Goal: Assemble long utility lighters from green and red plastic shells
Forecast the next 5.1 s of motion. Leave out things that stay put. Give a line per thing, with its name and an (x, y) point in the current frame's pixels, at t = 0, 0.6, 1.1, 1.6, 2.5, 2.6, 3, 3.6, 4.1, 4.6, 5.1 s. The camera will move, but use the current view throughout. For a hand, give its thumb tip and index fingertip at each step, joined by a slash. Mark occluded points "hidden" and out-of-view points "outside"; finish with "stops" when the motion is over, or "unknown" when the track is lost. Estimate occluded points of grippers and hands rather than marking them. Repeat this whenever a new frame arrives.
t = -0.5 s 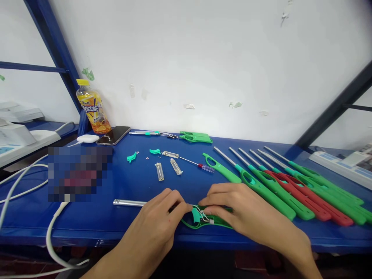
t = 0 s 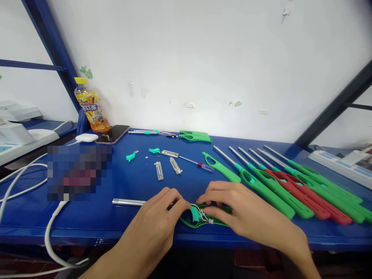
left hand: (169, 208)/(190, 211) (175, 204)/(191, 210) (174, 206)/(193, 207) (175, 206)/(195, 205) (177, 209)/(196, 207) (182, 212)/(196, 210) (191, 217)/(196, 214) (192, 218)/(198, 210) (192, 218)/(197, 214) (181, 211)/(198, 210) (181, 210)/(198, 208)
right hand: (203, 209)/(196, 210) (200, 209)/(201, 217) (200, 202)/(197, 206) (194, 193)/(195, 196) (215, 221)/(211, 222) (215, 221)/(211, 221) (215, 222)/(212, 223) (216, 218)/(210, 220) (214, 220)/(208, 224) (212, 220)/(210, 224) (214, 217)/(211, 220)

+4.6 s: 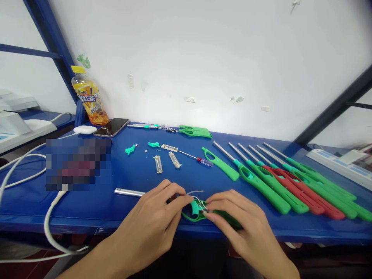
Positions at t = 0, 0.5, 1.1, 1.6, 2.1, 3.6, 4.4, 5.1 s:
open green lighter with metal tube: (195, 208) (196, 207) (196, 208) (197, 209) (197, 210) (197, 209) (195, 205) (187, 204)
left hand: (179, 203)/(195, 203) (179, 202)/(196, 200) (172, 201)/(197, 200) (175, 202)/(197, 201) (189, 213)/(200, 209) (191, 217)/(199, 208) (194, 211)/(196, 211) (138, 160)/(143, 152)
right hand: (209, 213)/(207, 216) (211, 210)/(208, 212) (211, 211)/(209, 213) (212, 211)/(209, 214) (211, 215)/(210, 218) (222, 214)/(216, 219) (215, 201)/(211, 211) (217, 169)/(209, 160)

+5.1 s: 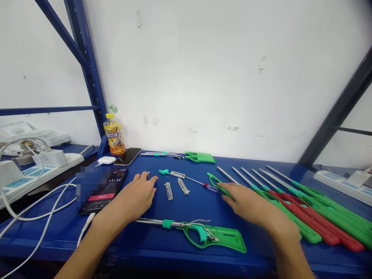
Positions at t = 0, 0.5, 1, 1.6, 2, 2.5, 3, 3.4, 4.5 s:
clear plastic fuel cartridge: (169, 191) (169, 191) (169, 191) (169, 191) (170, 193) (173, 193) (176, 194) (178, 194) (204, 194)
left hand: (152, 186)/(156, 178) (151, 184)/(156, 173) (157, 189)/(158, 188) (156, 184)/(158, 191) (168, 187)/(168, 190) (175, 192)/(174, 201) (177, 195)/(176, 205) (179, 196)/(180, 204) (214, 218)/(221, 225)
right hand: (224, 194)/(216, 185) (221, 195)/(213, 182) (216, 189)/(207, 185) (214, 191)/(205, 186) (213, 190)/(205, 186) (213, 191)/(204, 186) (211, 192)/(202, 189) (211, 192)/(202, 189) (207, 188)/(209, 207)

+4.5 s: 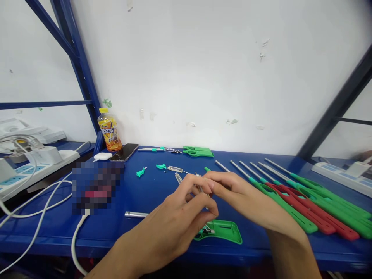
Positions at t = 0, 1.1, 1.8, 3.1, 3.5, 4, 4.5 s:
clear plastic fuel cartridge: (199, 188) (199, 181) (199, 180) (200, 181) (200, 182) (197, 187) (195, 189)
left hand: (208, 212)/(216, 218) (188, 175)/(193, 177) (191, 174)/(191, 177) (189, 176)/(186, 173) (190, 179)/(190, 174) (188, 184)/(172, 197) (181, 186)/(166, 201)
right hand: (202, 181)/(204, 201) (195, 186)/(199, 189) (196, 184)/(199, 187) (193, 184)/(197, 183) (194, 186)/(195, 184) (196, 189)/(198, 192) (196, 187)/(199, 196)

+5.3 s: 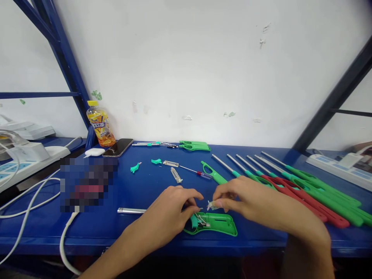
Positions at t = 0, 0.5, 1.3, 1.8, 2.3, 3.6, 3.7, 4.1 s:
left hand: (198, 207)/(206, 202) (195, 204)/(203, 210) (196, 202)/(203, 211) (195, 203)/(200, 210) stops
right hand: (212, 204)/(216, 212) (210, 203)/(214, 211) (209, 204)/(213, 211) (208, 203)/(213, 211) (207, 206)/(216, 214) (209, 204)/(209, 205) (210, 207)/(210, 206) (209, 208)/(209, 208)

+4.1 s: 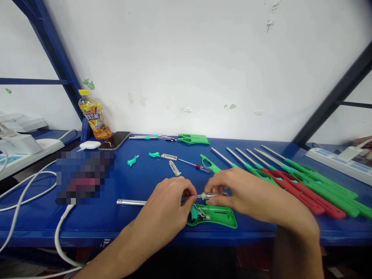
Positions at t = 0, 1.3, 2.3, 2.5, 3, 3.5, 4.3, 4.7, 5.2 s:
open green lighter with metal tube: (193, 213) (192, 213) (193, 212) (193, 211) (193, 211) (194, 212) (191, 207) stops
clear plastic fuel cartridge: (212, 195) (211, 196) (212, 204) (211, 205) (211, 203) (210, 201) (210, 199) (213, 198) (207, 193)
left hand: (193, 196)/(196, 202) (192, 195)/(197, 200) (180, 202)/(186, 213) (178, 201)/(184, 215) (175, 202)/(184, 214) (172, 208)/(189, 214) (172, 202)/(186, 208) stops
right hand: (207, 201)/(207, 201) (206, 204)/(205, 200) (209, 208)/(212, 208) (209, 208)/(211, 211) (211, 204)/(211, 206) (210, 203)/(210, 204) (210, 200)/(210, 201) (209, 204)/(208, 201) (207, 195)/(204, 200)

